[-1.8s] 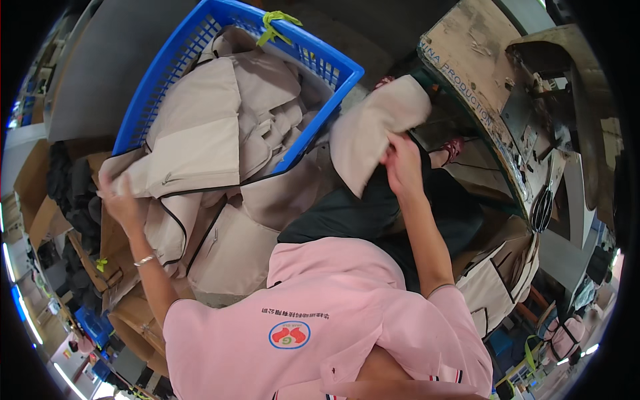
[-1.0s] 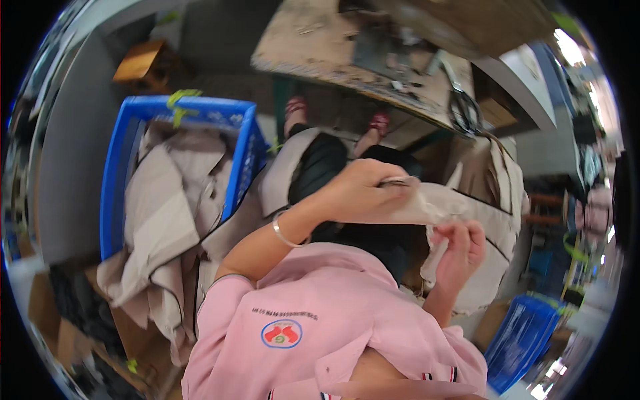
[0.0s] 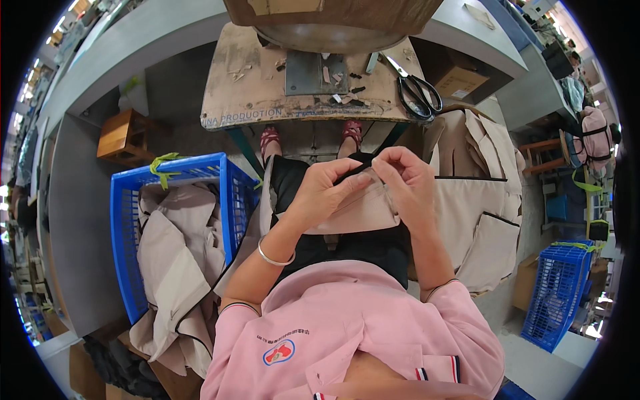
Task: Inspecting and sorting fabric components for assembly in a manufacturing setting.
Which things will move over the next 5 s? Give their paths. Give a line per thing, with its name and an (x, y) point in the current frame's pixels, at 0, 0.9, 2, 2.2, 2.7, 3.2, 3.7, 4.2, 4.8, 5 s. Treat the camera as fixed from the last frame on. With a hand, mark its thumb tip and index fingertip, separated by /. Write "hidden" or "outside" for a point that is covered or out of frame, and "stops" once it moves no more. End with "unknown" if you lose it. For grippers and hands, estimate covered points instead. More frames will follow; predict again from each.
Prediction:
beige fabric panel with zipper and black trim: (358, 208) (377, 191) (381, 84) (380, 84) (359, 64) (289, 202) (342, 351) (400, 345) (527, 219) (548, 223)
beige fabric panel with zipper and black trim: (267, 195) (267, 195) (276, 133) (277, 130) (277, 131) (362, 159) (377, 196) (398, 175) (388, 148) (382, 148)
left hand: (367, 178)/(368, 173) (325, 192)/(333, 182) (320, 79)/(322, 74) (314, 74)/(315, 64) (297, 59)/(297, 48) (339, 130)/(342, 112) (272, 165)/(271, 150) (326, 134)/(331, 123) (331, 88)/(332, 82) (329, 90)/(328, 83)
right hand: (377, 163)/(377, 161) (480, 176)/(488, 166) (347, 78)/(345, 71) (345, 74)/(343, 66) (356, 66)/(353, 59) (367, 172)/(364, 157) (433, 218)/(431, 197) (465, 193)/(464, 180) (463, 128)/(454, 123) (460, 128)/(451, 125)

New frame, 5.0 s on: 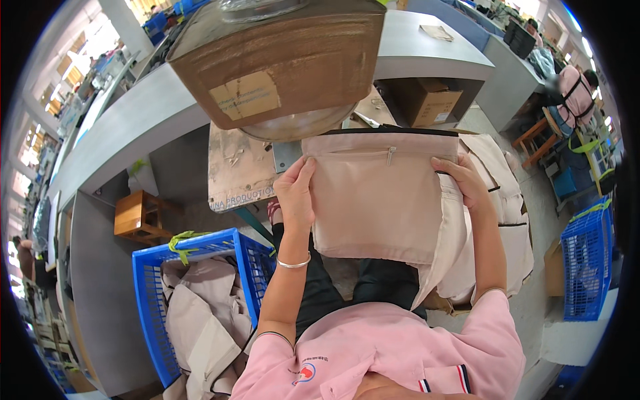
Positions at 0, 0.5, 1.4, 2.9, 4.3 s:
beige fabric panel with zipper and black trim: (442, 255) (590, 297) (490, 263) (525, 246) hidden
beige fabric panel with zipper and black trim: (378, 195) (391, 190) (476, 182) (480, 206) (470, 210)
left hand: (312, 161)/(311, 153) (321, 189)/(325, 183) outside (478, 248)/(484, 225) (260, 315)/(249, 308)
right hand: (434, 160)/(428, 159) (480, 187)/(477, 183) (521, 208)/(522, 219) (457, 199)/(469, 184) (438, 239)/(438, 221)

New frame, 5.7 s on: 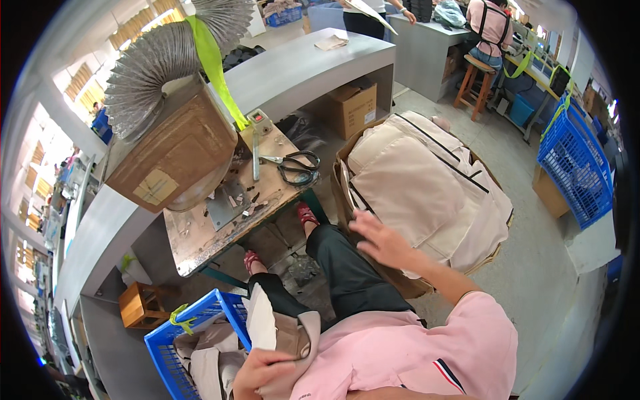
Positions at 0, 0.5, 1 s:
beige fabric piece with black edging: (285, 345) (280, 341) (268, 341)
narrow beige fabric piece: hidden (390, 42) (410, 87)
left hand: (292, 364)/(293, 353) (259, 333)/(249, 321) (263, 305)/(256, 289)
right hand: (362, 245)/(355, 224) (383, 80)/(393, 60) (417, 80)/(420, 80)

